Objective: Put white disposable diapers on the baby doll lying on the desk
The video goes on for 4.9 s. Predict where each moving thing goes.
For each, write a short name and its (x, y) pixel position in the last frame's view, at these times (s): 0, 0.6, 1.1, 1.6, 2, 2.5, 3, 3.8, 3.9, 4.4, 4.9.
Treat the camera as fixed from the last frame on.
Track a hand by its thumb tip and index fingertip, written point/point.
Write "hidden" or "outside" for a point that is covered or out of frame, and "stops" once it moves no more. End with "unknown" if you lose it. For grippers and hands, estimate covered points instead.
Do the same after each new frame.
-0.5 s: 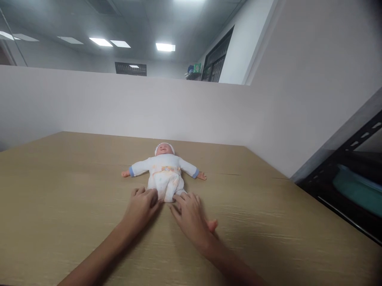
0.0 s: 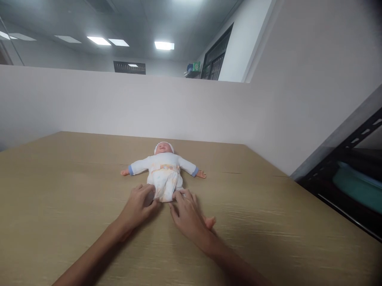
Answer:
left hand: (158, 197)/(155, 200) (159, 199)/(153, 202) (158, 199)/(155, 204) (159, 195)/(154, 194) (157, 193)/(148, 188) (155, 200)/(147, 187) (152, 201)/(148, 186) (153, 201)/(148, 184) (153, 200)/(148, 183) (155, 201)/(149, 183) (154, 192)/(147, 180)
right hand: (174, 204)/(172, 202) (173, 198)/(179, 196) (174, 196)/(178, 200) (172, 201)/(175, 198) (171, 196)/(174, 197) (175, 196)/(177, 198) (172, 203)/(176, 203) (172, 209)/(177, 204) (172, 207)/(177, 204) (175, 205)/(176, 201) (177, 194)/(179, 193)

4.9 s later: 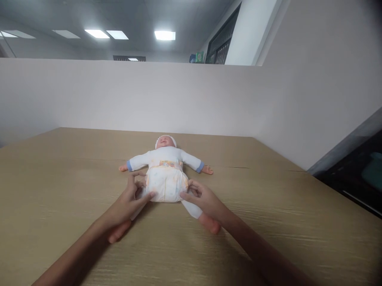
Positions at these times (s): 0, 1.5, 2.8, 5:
baby doll in white clothes: (165, 164) (165, 164) (165, 164) outside
white disposable diaper: (165, 183) (165, 184) (165, 183) outside
left hand: (154, 190)/(145, 176) (154, 195)/(159, 184) (146, 164)/(146, 154) unknown
right hand: (179, 192)/(182, 190) (181, 198)/(183, 189) (187, 164)/(186, 152) outside

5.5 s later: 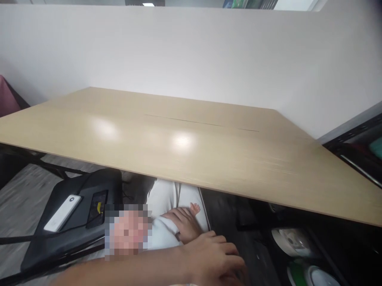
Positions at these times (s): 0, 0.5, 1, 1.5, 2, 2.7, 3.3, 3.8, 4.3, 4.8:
baby doll in white clothes: (164, 238) (161, 241) (167, 244) (168, 234) (169, 244) (170, 251) stops
white disposable diaper: (191, 268) (191, 261) (191, 255) (191, 255) (192, 255) (195, 266) (194, 264) (194, 263) (194, 263) (195, 267)
right hand: (175, 233)/(162, 217) (170, 233)/(161, 220) (168, 220)/(163, 216) (171, 217)/(164, 214) (170, 217)/(164, 214) (169, 221)/(164, 216) stops

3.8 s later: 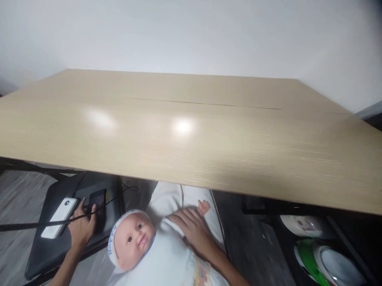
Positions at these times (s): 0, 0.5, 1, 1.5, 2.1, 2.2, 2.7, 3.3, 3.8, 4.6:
white disposable diaper: (205, 273) (205, 275) (206, 279) (205, 280) (205, 282) (205, 282) (200, 285) outside outside outside
left hand: (94, 205)/(84, 200) (95, 200)/(89, 196) (97, 213)/(93, 204) (102, 214)/(96, 208) (103, 211)/(95, 203) (102, 211)/(93, 204) (110, 234)/(106, 232) (124, 272)/(126, 265) (96, 200)/(87, 193) (99, 213)/(94, 205)
right hand: (174, 223)/(168, 218) (175, 223)/(168, 219) (176, 223)/(168, 219) (177, 224)/(168, 219) (177, 223)/(168, 219) (178, 223)/(168, 219) (180, 223)/(168, 218) stops

